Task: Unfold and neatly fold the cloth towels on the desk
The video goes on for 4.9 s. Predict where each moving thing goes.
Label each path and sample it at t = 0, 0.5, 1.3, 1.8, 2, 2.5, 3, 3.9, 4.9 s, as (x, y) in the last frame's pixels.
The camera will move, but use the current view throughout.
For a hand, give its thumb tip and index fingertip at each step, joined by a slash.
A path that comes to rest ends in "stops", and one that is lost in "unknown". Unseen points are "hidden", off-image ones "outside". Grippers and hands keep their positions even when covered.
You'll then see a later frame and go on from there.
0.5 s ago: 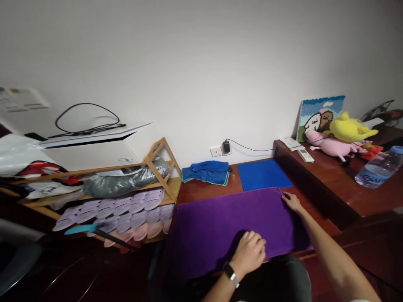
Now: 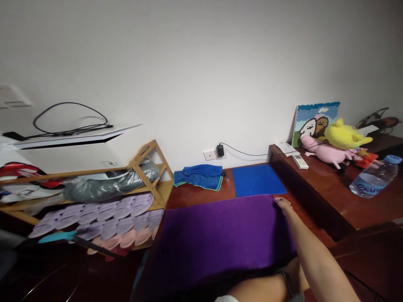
purple towel: (220, 239) (216, 242) (195, 257) (190, 262) (185, 261) (166, 270) (174, 244) (210, 237) (212, 240)
right hand: (270, 198)/(273, 198) (265, 191)/(267, 192) (174, 207)/(176, 209) (160, 223)/(164, 221) (157, 226)/(161, 224) (182, 201)/(188, 199) (224, 193)/(241, 187) (239, 212)/(244, 215) (251, 252)/(254, 252)

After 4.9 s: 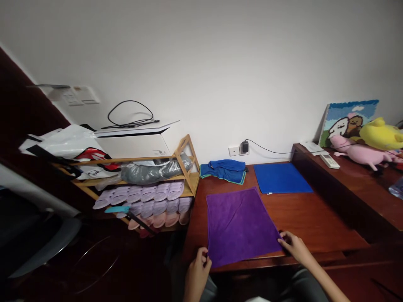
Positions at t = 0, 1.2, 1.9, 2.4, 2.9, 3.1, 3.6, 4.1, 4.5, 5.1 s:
left hand: (207, 257)/(208, 256) (214, 207)/(213, 212) (222, 210)/(222, 203) (221, 206)/(220, 199) (222, 205)/(219, 196) (227, 204)/(226, 196) (219, 200)/(217, 193) (237, 213)/(237, 203) (218, 218)/(214, 209) (226, 221)/(225, 210)
right hand: (279, 239)/(280, 240) (266, 194)/(265, 198) (256, 201)/(256, 196) (247, 206)/(249, 197) (250, 200)/(254, 192) (246, 200)/(248, 191) (242, 200)/(243, 192) (242, 210)/(244, 200) (243, 208)/(243, 198) (246, 220)/(247, 207)

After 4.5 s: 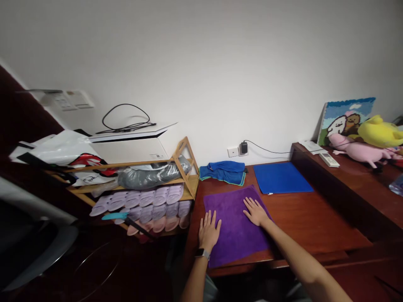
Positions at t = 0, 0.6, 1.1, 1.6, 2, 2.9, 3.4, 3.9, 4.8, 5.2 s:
purple towel: (236, 223) (235, 229) (240, 235) (233, 224) stops
left hand: (219, 221)/(215, 212) (227, 224)/(226, 212) (227, 223)/(227, 213) (224, 216)/(223, 206) (242, 202)/(242, 194) (243, 204)/(242, 195) (217, 203)/(214, 196) (246, 213)/(245, 203) (245, 237)/(244, 223) (222, 241)/(218, 227)
right hand: (244, 210)/(244, 200) (247, 223)/(248, 209) (249, 210)/(253, 201) (249, 200)/(252, 192) (249, 199)/(252, 190) unknown

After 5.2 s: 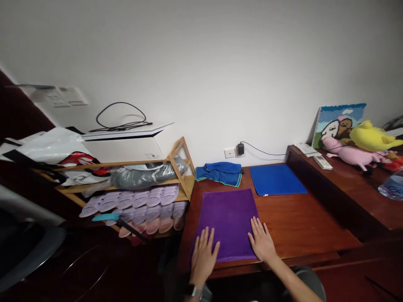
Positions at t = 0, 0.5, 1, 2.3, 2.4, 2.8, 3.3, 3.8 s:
left hand: (217, 243)/(213, 229) (247, 230)/(247, 218) (207, 240)/(204, 228) (207, 198)/(205, 191) (208, 198)/(207, 191) (230, 207)/(228, 199) (208, 210)/(206, 201) (240, 219)/(237, 209)
right hand: (249, 232)/(251, 219) (249, 233)/(250, 219) (250, 225)/(252, 214) (243, 199)/(246, 191) (243, 199)/(246, 191) (243, 199)/(246, 191) (245, 211)/(249, 201) (246, 217)/(249, 207)

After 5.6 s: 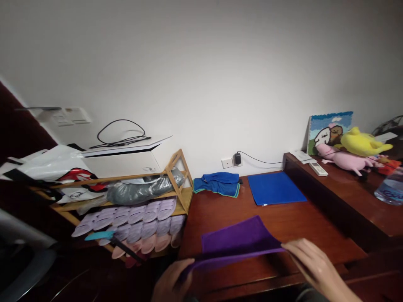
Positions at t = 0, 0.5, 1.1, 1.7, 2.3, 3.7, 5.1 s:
purple towel: (236, 245) (306, 254) (295, 156) (265, 205) stops
plain blue towel: (221, 181) (221, 181) (221, 181) (221, 181) (217, 182) (258, 198) (267, 275)
right hand: (295, 259)/(282, 247) (331, 200)/(321, 195) (313, 158)/(309, 157) (287, 226)/(281, 227) (231, 193)/(228, 191) (259, 162)/(264, 131) unknown

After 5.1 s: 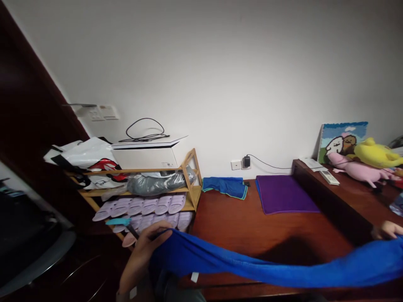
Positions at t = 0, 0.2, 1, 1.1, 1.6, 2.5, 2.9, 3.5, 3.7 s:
plain blue towel: (277, 270) (270, 258) (257, 251) (259, 252) (257, 251) stops
left hand: (172, 227)/(172, 227) (188, 214)/(187, 214) (214, 235)/(213, 224) (214, 235)/(213, 224) (212, 233)/(211, 221) (210, 226)/(208, 217) (206, 227)/(204, 219) (209, 227)/(208, 217) (209, 226)/(208, 217)

